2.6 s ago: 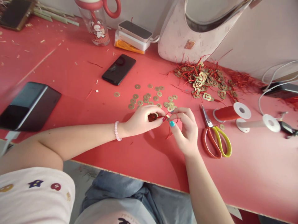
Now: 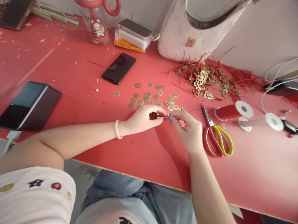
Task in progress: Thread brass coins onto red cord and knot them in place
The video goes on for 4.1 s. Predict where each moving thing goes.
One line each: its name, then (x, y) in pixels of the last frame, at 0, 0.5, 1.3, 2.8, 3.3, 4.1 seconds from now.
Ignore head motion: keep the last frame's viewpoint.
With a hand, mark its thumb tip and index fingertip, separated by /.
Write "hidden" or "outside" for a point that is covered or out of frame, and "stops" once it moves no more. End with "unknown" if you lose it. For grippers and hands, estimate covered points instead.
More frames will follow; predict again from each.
brass coins on red cord: (166, 116) (166, 117) (166, 116) (164, 111) (163, 110) (163, 113)
left hand: (162, 119)/(167, 117) (163, 119)/(168, 117) (163, 118)/(168, 118) (162, 111)/(165, 111) (162, 110)/(164, 109) (162, 112)/(166, 112)
right hand: (173, 118)/(170, 118) (170, 120)/(170, 119) (172, 120)/(170, 118) (182, 115)/(179, 112) (176, 119)/(176, 127) (159, 124)/(160, 132)

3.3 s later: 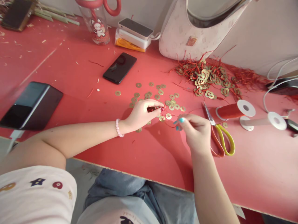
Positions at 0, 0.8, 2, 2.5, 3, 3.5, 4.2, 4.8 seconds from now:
brass coins on red cord: (164, 109) (164, 112) (169, 119) (171, 121) (167, 112) (166, 110) (168, 115) (169, 117)
left hand: (163, 109)/(165, 109) (163, 111)/(167, 111) (166, 121)/(171, 122) (168, 123)/(172, 124) (166, 112)/(170, 111) (164, 109)/(168, 107) (167, 115)/(170, 116) (166, 118)/(171, 120)
right hand: (177, 118)/(177, 126) (160, 123)/(161, 131) (192, 109)/(193, 110) (187, 108)/(188, 108) (169, 117)/(172, 108) (177, 123)/(172, 115) (173, 116)/(169, 114) (179, 112)/(178, 111)

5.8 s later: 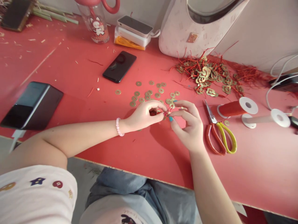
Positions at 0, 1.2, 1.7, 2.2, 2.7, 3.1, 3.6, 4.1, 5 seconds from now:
brass coins on red cord: (168, 113) (167, 114) (167, 114) (167, 114) (167, 115) (169, 116) (172, 120) (169, 112) (168, 110)
left hand: (164, 115)/(167, 114) (163, 117)/(168, 112) (164, 115)/(168, 112) (165, 116)/(169, 113) (164, 116)/(169, 114) (164, 119)/(169, 119) (169, 124)/(174, 125) (169, 112)/(172, 113) (165, 110)/(166, 109)
right hand: (171, 119)/(168, 118) (172, 116)/(169, 115) (173, 117)/(168, 115) (172, 116)/(168, 116) (172, 118)/(169, 117) (174, 116)/(172, 116) (181, 111)/(182, 110) (174, 116)/(171, 115) (185, 113)/(180, 115)

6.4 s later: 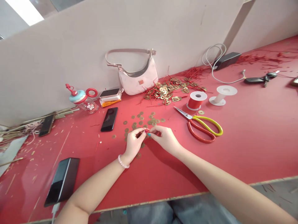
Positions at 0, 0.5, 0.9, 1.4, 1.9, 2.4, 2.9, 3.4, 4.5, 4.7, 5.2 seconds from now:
brass coins on red cord: (147, 131) (148, 131) (154, 135) (154, 135) (146, 128) (148, 130) (148, 129) (149, 129) (152, 134) (150, 133) (148, 131)
left hand: (146, 131)/(147, 130) (149, 133)/(151, 132) (153, 137)/(154, 136) (152, 138)/(154, 138) (145, 130)/(147, 127) (145, 131)/(147, 128) (147, 131)/(148, 130) (147, 131)/(149, 130) (151, 136)/(153, 136) (149, 134)/(150, 134) (147, 132)/(147, 132)
right hand: (151, 134)/(149, 135) (150, 132)/(148, 132) (160, 119)/(159, 120) (155, 126)/(151, 126) (156, 133)/(151, 129) (156, 134)/(152, 134) (153, 131)/(148, 128) (153, 129)/(149, 130) (157, 127)/(152, 127) (156, 127)/(153, 125) (152, 135)/(151, 136)

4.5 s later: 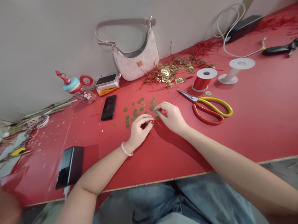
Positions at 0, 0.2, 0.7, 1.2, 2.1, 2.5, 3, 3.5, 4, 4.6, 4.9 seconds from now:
brass coins on red cord: (154, 119) (152, 118) (149, 116) (145, 114) (152, 117) (151, 118) (152, 118) (157, 124) (148, 115) (146, 113) (146, 114)
left hand: (153, 121)/(155, 121) (150, 119)/(152, 119) (148, 118)/(149, 117) (144, 114)/(144, 113) (150, 119)/(150, 116) (151, 120)/(151, 117) (150, 120)/(152, 118) (156, 126)/(158, 125) (147, 116)/(148, 113) stops
right hand: (159, 112)/(154, 112) (158, 112)/(154, 109) (154, 120)/(153, 121) (159, 124)/(154, 124) (157, 115)/(153, 116) (156, 115)/(153, 117) (155, 117)/(153, 116) (158, 109)/(157, 109) (152, 121)/(152, 125) (156, 110)/(153, 113) (149, 125)/(157, 131)

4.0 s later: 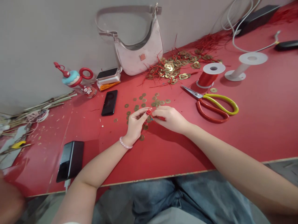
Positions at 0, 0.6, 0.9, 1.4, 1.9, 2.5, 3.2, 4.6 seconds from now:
brass coins on red cord: (150, 111) (148, 109) (148, 110) (150, 112) (152, 112) (158, 118) (151, 112) (153, 113)
left hand: (149, 112)/(150, 109) (147, 109)/(147, 107) (147, 110)/(148, 108) (149, 113)/(151, 111) (149, 114)/(152, 112) (155, 121)/(159, 120) (149, 113)/(151, 111) (152, 115)/(155, 113)
right hand: (154, 117)/(154, 121) (159, 106)/(156, 109) (151, 122)/(159, 127) (151, 119)/(156, 125) (153, 117)/(149, 110) (164, 97)/(162, 99) (152, 113)/(149, 109) (153, 111)/(150, 111)

